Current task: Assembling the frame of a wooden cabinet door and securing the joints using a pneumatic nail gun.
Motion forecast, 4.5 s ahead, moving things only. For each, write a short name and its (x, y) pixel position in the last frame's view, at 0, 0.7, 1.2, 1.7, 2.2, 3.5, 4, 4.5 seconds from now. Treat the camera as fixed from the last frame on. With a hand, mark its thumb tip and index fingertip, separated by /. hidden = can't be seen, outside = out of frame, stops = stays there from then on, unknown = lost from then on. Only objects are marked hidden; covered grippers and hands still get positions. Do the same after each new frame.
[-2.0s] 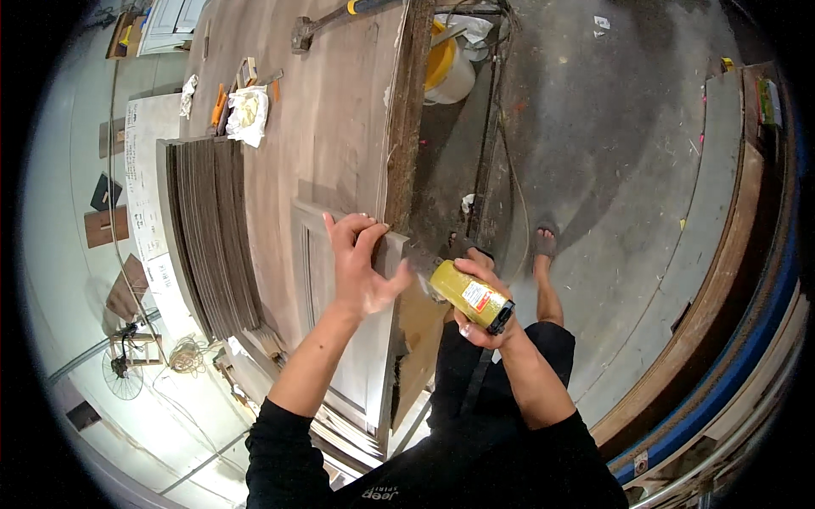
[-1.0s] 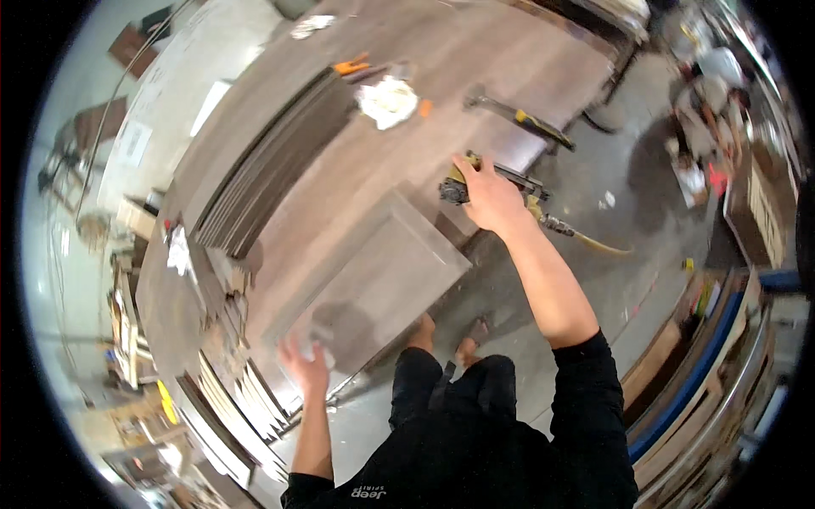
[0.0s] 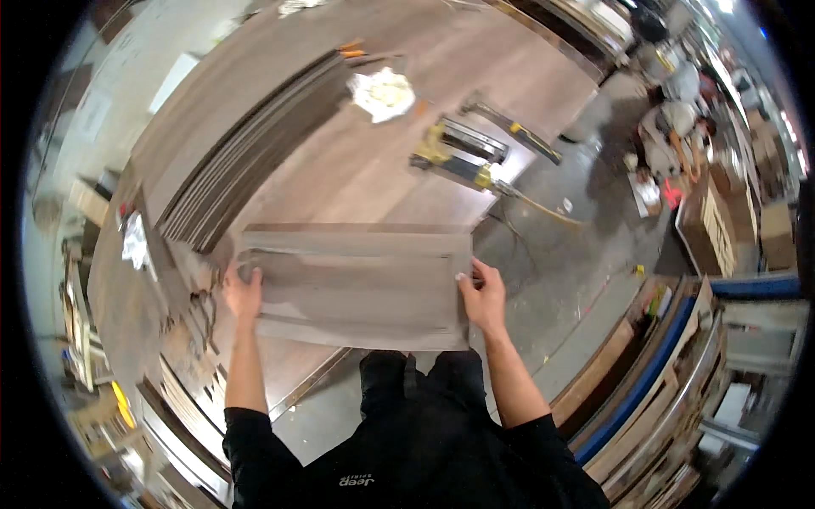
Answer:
yellow pneumatic nail gun: (456, 153) (456, 153) (456, 153) (474, 155) (512, 277) (541, 240) (464, 137) (459, 142)
grey-brown wooden cabinet door: (354, 286) (370, 283) (368, 288) (367, 287) (378, 287) (367, 291) (356, 284) (351, 282)
left hand: (262, 268)/(239, 257) (435, 251)/(436, 241) (450, 269)/(440, 240) (452, 267)/(440, 238) (447, 269)/(439, 240) (451, 269)/(439, 239) (361, 351)/(337, 344) (254, 300)/(241, 299)
right hand: (468, 276)/(477, 257) (452, 278)/(461, 254) (483, 231)/(487, 212) (467, 176)/(479, 136) (525, 280)/(497, 253) (539, 255)/(531, 211) (452, 157)/(437, 125) (473, 281)/(475, 254)

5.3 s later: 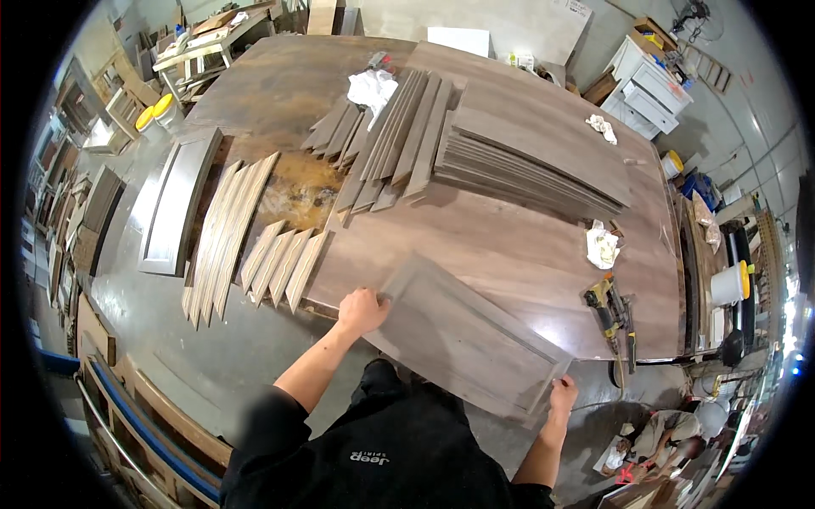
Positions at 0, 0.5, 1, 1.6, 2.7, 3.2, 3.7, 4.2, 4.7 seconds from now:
grey-brown wooden cabinet door: (463, 341) (465, 325) (479, 279) (467, 286) (509, 314) (494, 308) (471, 306) (422, 327) (469, 294)
left hand: (388, 300)/(373, 300) (384, 260)/(371, 264) (332, 222)/(356, 238) (368, 314)/(367, 287) (423, 278)/(424, 251) (432, 374)/(426, 350) (392, 380)/(380, 361) (322, 366)/(311, 338) (363, 294)/(361, 271)
right hand: (556, 378)/(558, 373) (563, 353)/(563, 351) (616, 304)/(599, 291) (546, 349)/(555, 331) (551, 411)/(545, 411) (453, 416)/(446, 413) (472, 379)/(468, 374) (481, 355)/(475, 353) (535, 349)/(537, 351)

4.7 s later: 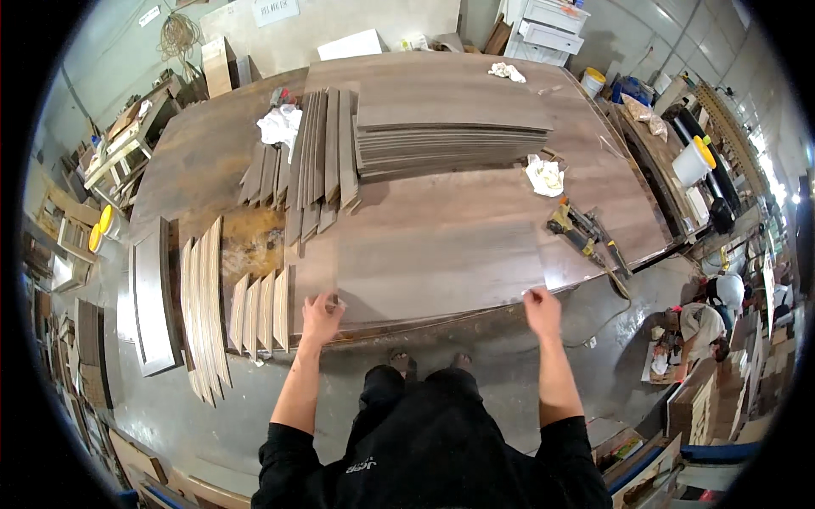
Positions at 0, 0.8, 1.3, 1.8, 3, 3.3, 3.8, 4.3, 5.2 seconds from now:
left hand: (343, 310)/(334, 290) (349, 333)/(344, 311) (347, 334)/(340, 314) (359, 331)/(350, 307) (320, 265)/(321, 258) (334, 260)/(333, 254) (339, 275)/(334, 274) (339, 313)/(336, 314) (338, 326)/(334, 307)
right hand: (524, 295)/(527, 295) (536, 296)/(535, 275) (536, 296)/(535, 273) (543, 297)/(543, 270) (524, 232)/(519, 224) (537, 233)/(531, 225) (541, 247)/(543, 240) (545, 271)/(547, 270) (538, 287)/(537, 274)

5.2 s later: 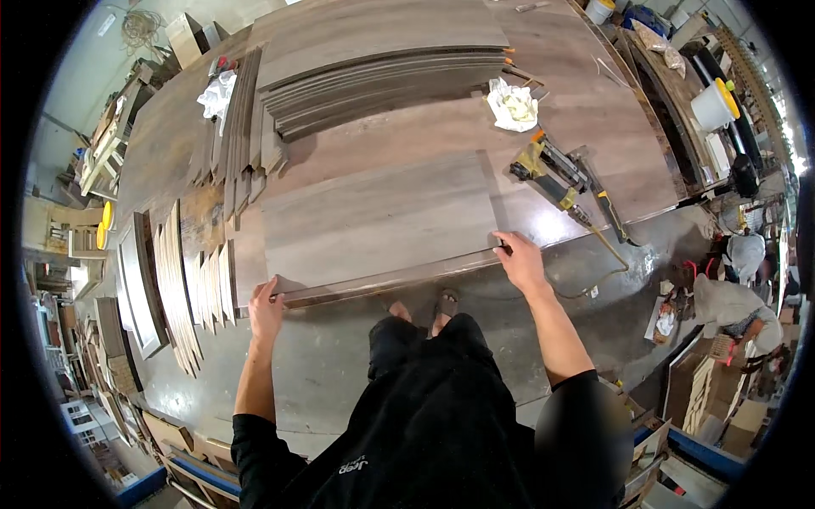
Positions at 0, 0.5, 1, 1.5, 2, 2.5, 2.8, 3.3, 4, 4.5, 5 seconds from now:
yellow pneumatic nail gun: (548, 173) (548, 173) (541, 179) (534, 249) (531, 244) (530, 245) (531, 248) (528, 255) (571, 251) (521, 267) (447, 262)
left hand: (281, 295)/(275, 277) (308, 295)/(295, 269) (453, 259)/(458, 236) (457, 261)/(462, 238) (457, 260)/(464, 238) (457, 261)/(464, 238) (457, 261)/(464, 237) (457, 260)/(464, 235) (512, 279)/(502, 239) (480, 312)/(471, 265) (308, 298)/(295, 278)
right hand: (498, 248)/(497, 232) (521, 220)/(524, 205) (529, 188)/(534, 144) (522, 251)/(517, 227) (522, 245)/(515, 223) (517, 247)/(513, 221) (519, 248)/(515, 221) (516, 257)/(511, 228) (621, 257)/(600, 213) (576, 253)/(550, 221) (458, 274)/(451, 216)

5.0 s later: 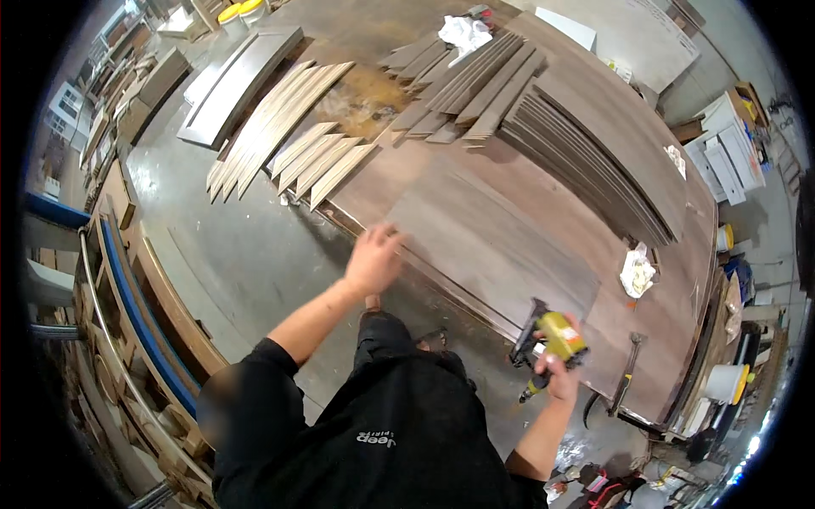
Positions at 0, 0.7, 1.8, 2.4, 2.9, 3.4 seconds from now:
yellow pneumatic nail gun: (548, 341) (414, 248) (410, 237) (419, 235) (467, 184) (465, 169)
left hand: (401, 257)/(409, 233) (395, 222)/(398, 211) (388, 240)/(382, 236) (389, 238)/(384, 233) (430, 187)/(429, 180) (432, 188)/(428, 183)
right hand: (550, 355)/(568, 312) (400, 263)/(409, 231) (397, 254)/(405, 222) (406, 246)/(420, 213) (457, 178)/(467, 159) (453, 161)/(459, 151)

